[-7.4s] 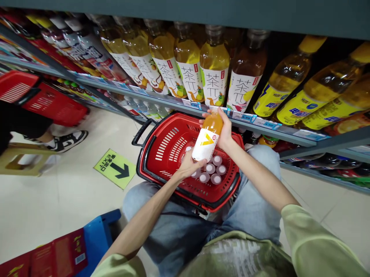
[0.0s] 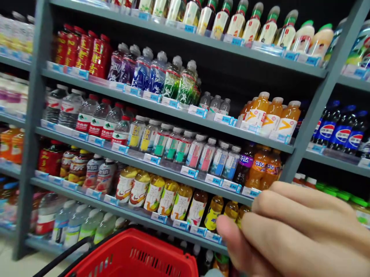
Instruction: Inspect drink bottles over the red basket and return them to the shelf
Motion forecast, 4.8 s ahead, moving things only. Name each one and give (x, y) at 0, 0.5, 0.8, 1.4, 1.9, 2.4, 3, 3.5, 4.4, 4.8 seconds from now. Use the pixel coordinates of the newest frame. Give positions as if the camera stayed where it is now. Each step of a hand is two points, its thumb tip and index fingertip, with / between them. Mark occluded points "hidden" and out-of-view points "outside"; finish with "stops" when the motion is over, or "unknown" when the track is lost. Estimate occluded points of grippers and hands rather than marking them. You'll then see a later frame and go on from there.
pale drink bottle with white and teal label: hidden hidden hidden outside outside outside outside (166, 274) (164, 271) (168, 268)
right hand: (232, 255)/outside (204, 229)/(202, 238) outside outside outside unknown

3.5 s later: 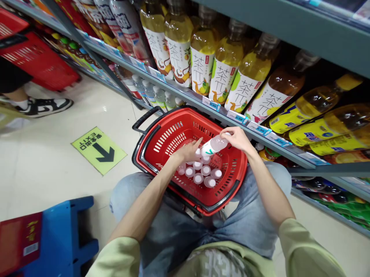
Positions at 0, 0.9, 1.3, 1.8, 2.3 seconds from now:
left hand: (200, 162)/(203, 139) (195, 142)/(210, 152) (204, 145)/(211, 148) (205, 159)/(204, 139) (197, 147)/(202, 137)
right hand: (221, 135)/(220, 137) (225, 120)/(229, 129) (225, 120)/(228, 129) (224, 123)/(227, 129) (229, 121)/(231, 128)

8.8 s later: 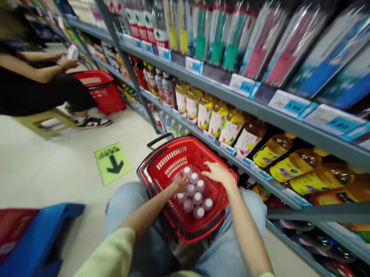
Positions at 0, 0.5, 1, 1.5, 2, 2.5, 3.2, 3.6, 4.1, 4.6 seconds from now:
pale drink bottle with white and teal label: hidden hidden hidden hidden (192, 166) (211, 159) (213, 163) (211, 165) (211, 169) (212, 168)
right hand: (203, 173)/(203, 165) (207, 174)/(209, 166) (206, 175)/(207, 167) (202, 182)/(203, 168) (189, 175)/(192, 160) (215, 152)/(207, 151) (233, 146)/(214, 143) (239, 146)/(221, 149) (222, 147)/(221, 142) (218, 146)/(222, 144)

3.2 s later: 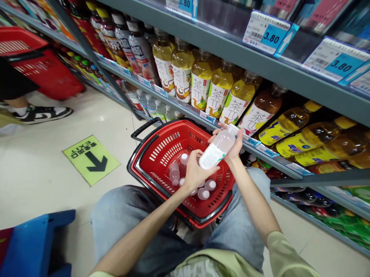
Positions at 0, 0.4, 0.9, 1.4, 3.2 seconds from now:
pale drink bottle with white and teal label: (218, 148) (215, 150) (216, 155) (217, 154) (260, 134)
left hand: (217, 165)/(204, 154) (208, 164)/(196, 154) (201, 157)/(215, 170) (205, 156)/(211, 159) unknown
right hand: (241, 127)/(216, 126) (246, 126)/(226, 131) (228, 130)/(225, 124) (224, 128)/(226, 126) (252, 142)/(279, 114)

